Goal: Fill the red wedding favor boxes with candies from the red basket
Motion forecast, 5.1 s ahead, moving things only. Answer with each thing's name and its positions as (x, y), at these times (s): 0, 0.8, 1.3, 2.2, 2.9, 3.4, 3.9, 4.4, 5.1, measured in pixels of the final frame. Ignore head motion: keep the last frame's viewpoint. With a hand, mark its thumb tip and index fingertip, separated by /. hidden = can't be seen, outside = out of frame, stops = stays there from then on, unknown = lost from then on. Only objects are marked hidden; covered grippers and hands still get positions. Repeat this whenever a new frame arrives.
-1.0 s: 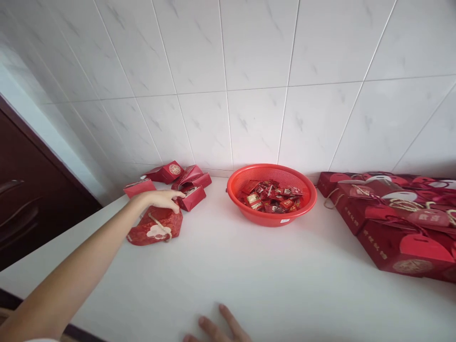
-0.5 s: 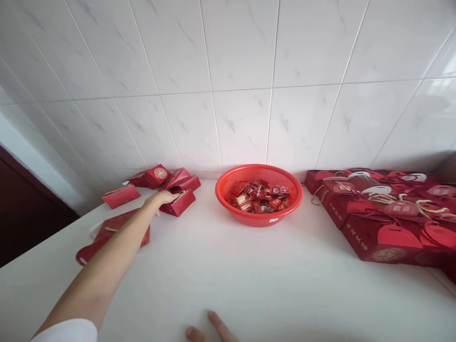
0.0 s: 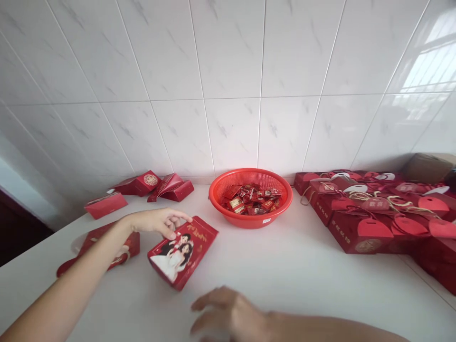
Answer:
red favor box with cartoon bride and groom: (182, 252) (255, 247) (267, 260) (249, 264) (252, 270) stops
left hand: (183, 238)/(193, 222) (243, 225)/(248, 213) (271, 261)/(278, 245) (256, 226)/(258, 225) (247, 203)/(253, 197) unknown
right hand: (202, 322)/(197, 313) (271, 227)/(274, 232) (261, 249)/(265, 256) (264, 264)/(256, 258) (275, 189)/(273, 192) (266, 189)/(263, 189) (265, 190)/(263, 191) (261, 194)/(259, 192) (259, 194)/(258, 193)

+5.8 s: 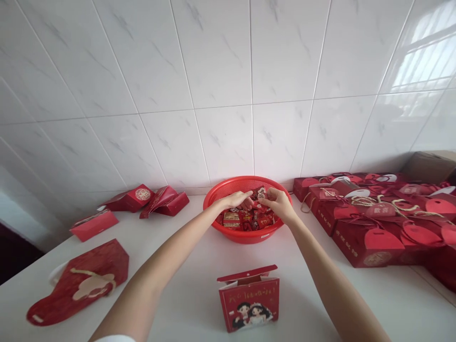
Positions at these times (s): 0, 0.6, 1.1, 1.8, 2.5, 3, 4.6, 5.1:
handful of red wrapped candies: (261, 196) (262, 194) (265, 195) (266, 194) (265, 194) (265, 194) (273, 188) (274, 188)
left hand: (257, 194)/(251, 209) (246, 220)/(251, 216) (252, 199)/(247, 206) (245, 236)/(256, 222) (247, 204)/(251, 193) (237, 200)/(246, 201) (252, 222)/(253, 218) unknown
right hand: (255, 198)/(270, 202) (256, 196)/(265, 200) (258, 196)/(269, 198) (259, 195)/(264, 197) (259, 196)/(265, 197) (260, 197)/(266, 198) (267, 188)/(268, 187) (267, 188)/(269, 188)

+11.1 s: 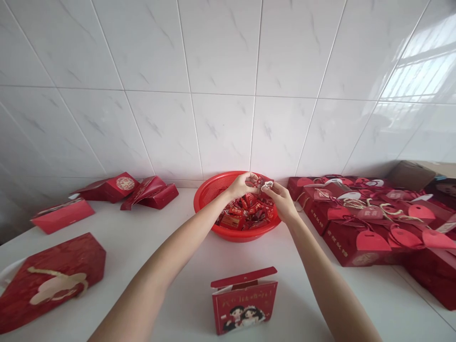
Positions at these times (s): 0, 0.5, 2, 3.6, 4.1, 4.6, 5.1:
handful of red wrapped candies: (264, 185) (273, 185) (274, 184) (275, 184) (274, 185) (272, 178) (274, 181)
left hand: (260, 191)/(258, 181) (251, 219)/(255, 215) (248, 203)/(249, 199) unknown
right hand: (262, 185)/(262, 185) (271, 182)/(275, 182) (274, 180)/(276, 183) (274, 181)/(274, 183) (273, 182)/(273, 182) (274, 176)/(274, 179) (275, 186)/(272, 177)

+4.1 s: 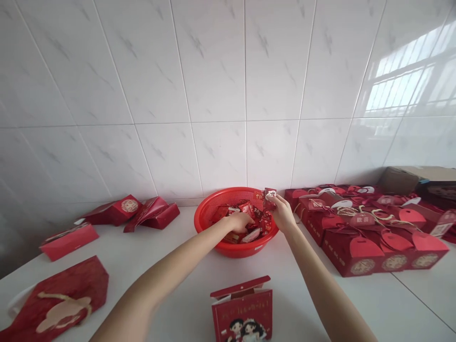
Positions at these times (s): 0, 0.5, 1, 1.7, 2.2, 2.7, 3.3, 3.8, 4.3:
red favor box with cartoon bride and groom: (242, 314) (242, 314) (242, 314) (232, 283) (241, 292) (239, 282) (239, 284) (239, 285) (227, 270)
handful of red wrapped candies: (268, 199) (265, 192) (262, 195) (264, 208) (245, 240) (246, 237) (245, 237) (237, 248) (257, 240)
left hand: (246, 231)/(253, 230) (244, 201)/(246, 195) (236, 231)/(237, 210) (227, 242)/(239, 249) (233, 276)/(246, 251) (231, 273)/(244, 253) (231, 276)/(243, 255) (231, 276)/(245, 246) (222, 246)/(239, 232)
right hand: (266, 195)/(267, 196) (266, 190)/(267, 192) (262, 199)/(261, 191) (265, 212)/(267, 202) (250, 244)/(241, 228) (244, 247)/(236, 243) (237, 253)/(231, 240) (241, 244)/(232, 237) (245, 260)/(234, 221)

